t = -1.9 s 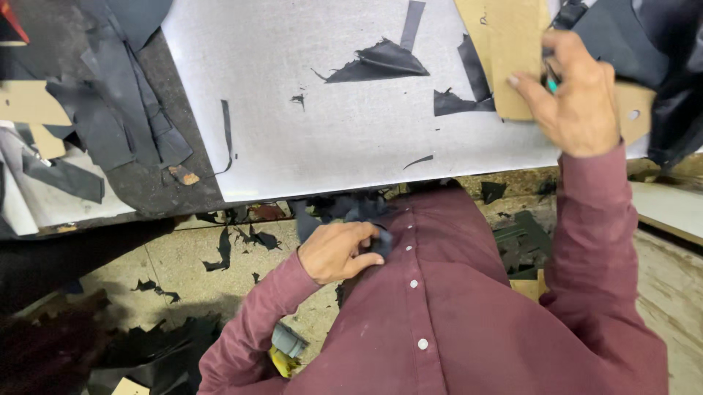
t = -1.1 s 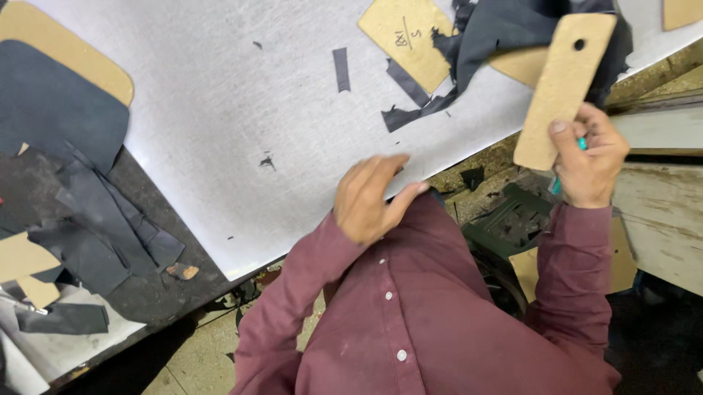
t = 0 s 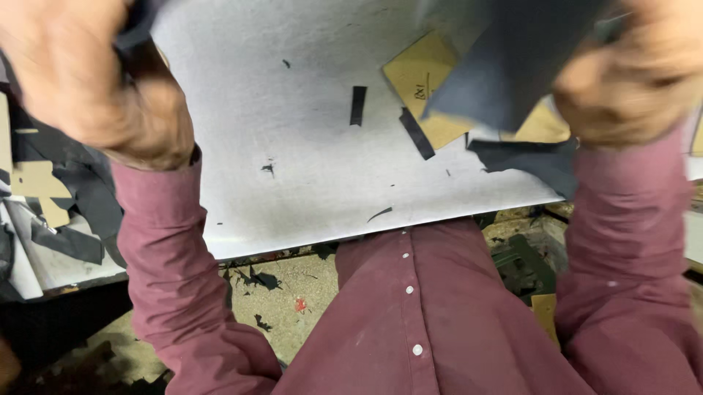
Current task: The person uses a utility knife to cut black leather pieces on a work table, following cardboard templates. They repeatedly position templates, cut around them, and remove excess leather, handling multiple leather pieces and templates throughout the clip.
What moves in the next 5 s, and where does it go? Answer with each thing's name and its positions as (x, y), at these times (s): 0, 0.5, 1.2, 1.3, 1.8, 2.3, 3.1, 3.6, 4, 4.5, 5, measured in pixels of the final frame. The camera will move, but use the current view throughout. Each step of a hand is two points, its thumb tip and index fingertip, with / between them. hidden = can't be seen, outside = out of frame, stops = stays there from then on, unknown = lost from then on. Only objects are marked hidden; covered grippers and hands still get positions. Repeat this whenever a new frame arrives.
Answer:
teal utility knife: (590, 158) (533, 187) (596, 142) (581, 137) (545, 158) (493, 124) (584, 160) (661, 254) (486, 338) (447, 316) (531, 246)
large black leather hide with two holes: (516, 55) (309, 117) (340, 107) (337, 105) (335, 109) (329, 110) (294, 101) (308, 106) stops
rectangular cardboard template marked BX1/5: (426, 88) (426, 88) (426, 88) (426, 88) (426, 88) (426, 88) (531, 117) (681, 176) (499, 278) (567, 348) (567, 348)
small black leather strip with notched tip: (416, 133) (416, 133) (416, 133) (416, 133) (416, 133) (416, 133) (416, 133) (412, 154) hidden hidden hidden
left hand: (120, 21)/(118, 5) (354, 343)/(389, 310) (467, 197)/(449, 141) (461, 191)/(443, 139) (451, 205)/(431, 158) (291, 107)/(235, 70) (339, 133)/(325, 106) (396, 145)/(399, 141) (400, 269)/(406, 262) (390, 238)/(385, 231) (398, 215)/(394, 209)

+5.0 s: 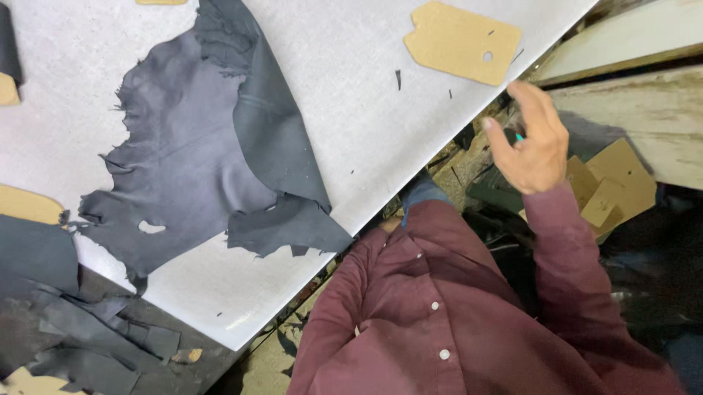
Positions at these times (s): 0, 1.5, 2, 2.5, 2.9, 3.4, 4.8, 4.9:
teal utility knife: (517, 137) (458, 113) (426, 153) outside outside outside (382, 83) (385, 90)
large black leather hide with two holes: (203, 154) (203, 154) (228, 165) (239, 126) (184, 135) (148, 252) stops
long black leather offcut with jagged edge: hidden hidden hidden hidden hidden (385, 78) (338, 114) (338, 117)
left hand: (385, 185)/(378, 182) (264, 231)/(237, 226) (338, 204)/(278, 169) (360, 168)/(366, 160) (162, 225)/(140, 205) (357, 153)/(331, 140) (305, 195)/(288, 207) (305, 198)/(288, 210)
right hand: (492, 124)/(513, 93) (417, 117)/(425, 87) (389, 147)/(394, 143) outside outside outside (370, 150)/(349, 158) (370, 156)/(346, 160)

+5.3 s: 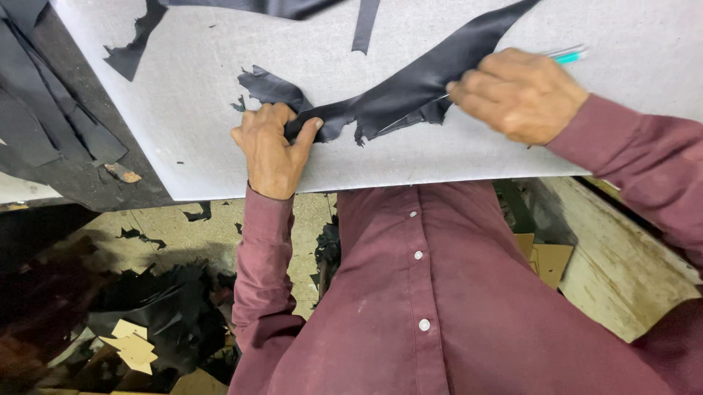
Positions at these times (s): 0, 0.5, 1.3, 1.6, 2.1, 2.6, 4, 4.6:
teal utility knife: (558, 59) (505, 51) (370, 90) (399, 140) (457, 142) (448, 140) (652, 190) outside
long black leather offcut with jagged edge: (423, 86) (427, 80) (445, 76) (446, 81) (469, 50) (383, 87) (596, 170) (700, 136)
ragged curled black leather scrap: (278, 97) (282, 91) (292, 86) (296, 85) (286, 99) (286, 99) (322, 95) hidden
left hand: (320, 123)/(298, 128) (325, 114)/(301, 120) (345, 100)/(321, 103) (347, 92)/(327, 98) (455, 69)/(440, 31) (405, 55)/(402, 46) (335, 129)/(300, 86) (235, 7)/outside
right hand: (478, 100)/(456, 84) (509, 63)/(513, 48) (379, 110)/(377, 92) (405, 159)/(401, 137) (438, 127)/(457, 97) (407, 117)/(408, 85) (632, 155)/(616, 156) outside

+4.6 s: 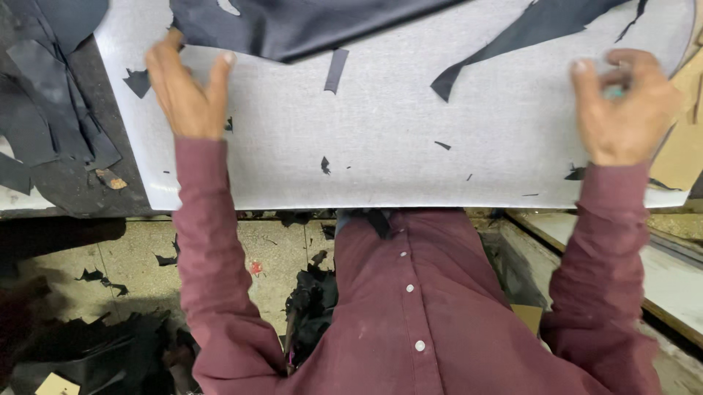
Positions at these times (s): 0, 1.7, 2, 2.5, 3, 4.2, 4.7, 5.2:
teal utility knife: (615, 90) hidden (417, 128) (449, 107) (485, 83) (454, 196) (473, 150) (495, 98)
large black leather hide with two holes: (313, 22) (415, 11) (440, 15) (378, 37) (347, 63) (362, 76) (370, 69) (362, 68)
small rectangular black leather strip: (336, 70) (336, 70) (336, 68) (445, 164) hidden (496, 165) stops
left hand: (239, 60)/(189, 37) outside outside (238, 96)/(237, 63) (234, 133)/(221, 102) (415, 144)/(387, 54) (377, 60)/outside (475, 100)/(457, 3)
right hand: (585, 85)/(604, 75) (540, 28)/outside (329, 87)/(365, 65) (440, 165)/(452, 161) (464, 63)/(474, 56) (447, 159)/(445, 175) unknown

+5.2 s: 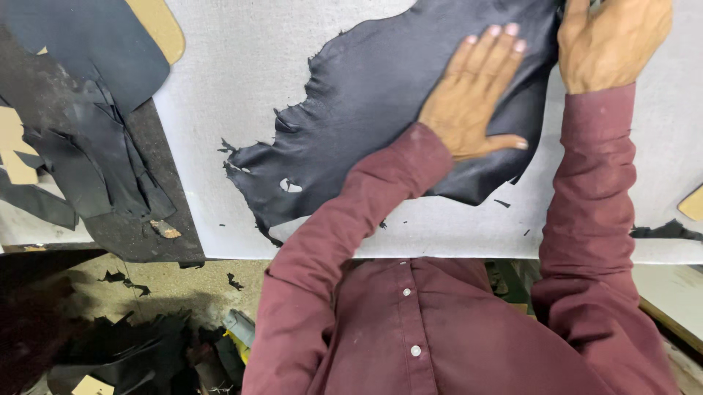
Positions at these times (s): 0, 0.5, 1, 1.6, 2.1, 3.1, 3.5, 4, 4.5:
teal utility knife: (555, 151) (588, 94) (552, 100) (532, 236) (506, 215) (514, 254) (544, 198) (508, 189) (527, 211)
large black leather hide with two holes: (412, 110) (424, 122) (407, 112) (399, 126) (399, 126) (395, 122) (390, 113) (403, 111) (409, 109)
left hand: (528, 143)/(514, 44) (474, 80)/outside (378, 124)/(322, 59) (338, 221)/(286, 173) (372, 226)/(353, 186) (445, 120)/(428, 61) (500, 207)/(493, 136) (494, 103)/(527, 44) (558, 55)/outside
right hand: (581, 0)/outside (518, 72)/(558, 15) (503, 116)/(566, 52) (509, 211)/(527, 198) (478, 206)/(491, 200) (487, 271)/(480, 253) (518, 187)/(535, 171) (491, 186)/(522, 150) (520, 190)/(537, 173)

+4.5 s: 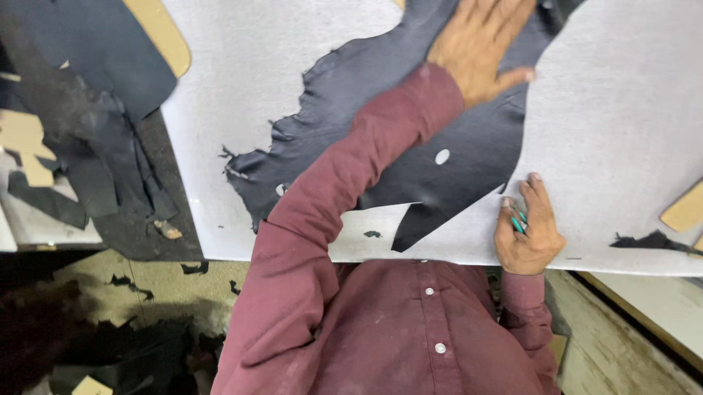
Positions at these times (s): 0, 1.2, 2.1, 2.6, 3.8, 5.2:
teal utility knife: (516, 221) (536, 156) (479, 222) (499, 232) (599, 74) (467, 256)
large black leather hide with two holes: (401, 121) (403, 110) (407, 128) (406, 132) (380, 138) (374, 150)
left hand: (542, 72)/outside (284, 172)/(256, 170) (257, 167)/(241, 149) (347, 170)/(321, 135) (472, 260)/(470, 185) (416, 257)/(392, 229)
right hand: (510, 200)/(526, 184) (507, 158)/(524, 162) (459, 215)/(465, 207) (470, 220)/(481, 208) (572, 76)/(596, 57) (454, 239)/(461, 229)

